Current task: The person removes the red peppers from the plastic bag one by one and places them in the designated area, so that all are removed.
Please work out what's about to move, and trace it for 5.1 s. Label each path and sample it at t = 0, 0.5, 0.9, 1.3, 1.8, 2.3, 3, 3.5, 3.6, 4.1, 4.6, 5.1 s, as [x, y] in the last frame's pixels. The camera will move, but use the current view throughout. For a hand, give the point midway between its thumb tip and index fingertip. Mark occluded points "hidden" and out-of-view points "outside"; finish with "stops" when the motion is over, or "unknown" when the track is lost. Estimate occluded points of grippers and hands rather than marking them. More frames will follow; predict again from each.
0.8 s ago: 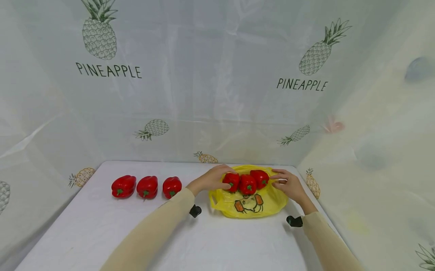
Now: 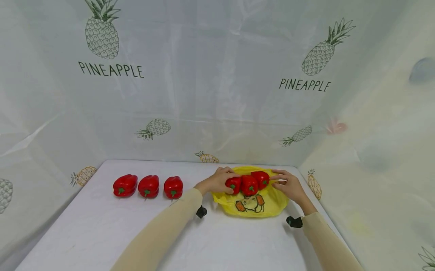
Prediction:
red bell pepper: [233, 185] [234, 189] [233, 191] [233, 192] [229, 188] [208, 187] [183, 202] [176, 211] [174, 211] [173, 215] stops
left hand: [238, 186] [240, 188] [240, 192] [241, 193] [235, 189] [213, 187] [187, 202] [179, 211] [177, 212] stops

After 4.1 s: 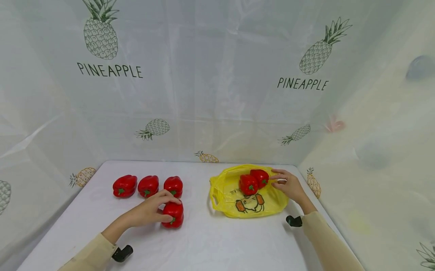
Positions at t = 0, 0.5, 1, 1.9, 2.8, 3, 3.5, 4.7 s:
left hand: [176, 214] [175, 214] [175, 214] [187, 197] [235, 187] [239, 186] [249, 184] [256, 188]

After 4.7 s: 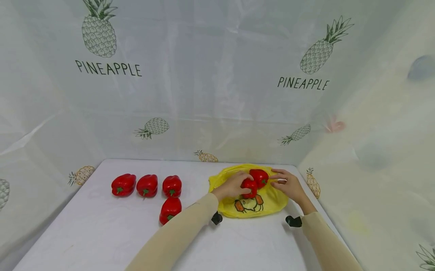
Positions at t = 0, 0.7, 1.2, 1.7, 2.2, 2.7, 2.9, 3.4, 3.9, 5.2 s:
red bell pepper: [249, 188] [245, 185] [241, 185] [218, 181] [185, 179] [163, 189] [155, 193] [145, 202] [143, 208] [142, 211]
left hand: [255, 188] [251, 185] [247, 185] [221, 182] [186, 181] [162, 190] [154, 195] [143, 204] [142, 208] [141, 211]

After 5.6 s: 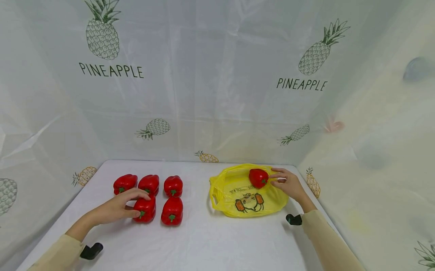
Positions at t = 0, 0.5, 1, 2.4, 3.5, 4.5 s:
red bell pepper: [258, 178] [258, 178] [258, 178] [258, 178] [260, 180] [252, 187]
left hand: [143, 210] [143, 204] [166, 188] [252, 183] [267, 183] [259, 188]

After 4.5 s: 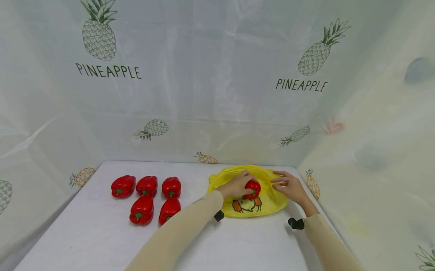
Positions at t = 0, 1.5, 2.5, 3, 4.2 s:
red bell pepper: [251, 188] [204, 177] [139, 183] [116, 194] [110, 208]
left hand: [258, 189] [207, 180] [138, 183] [113, 195] [108, 207]

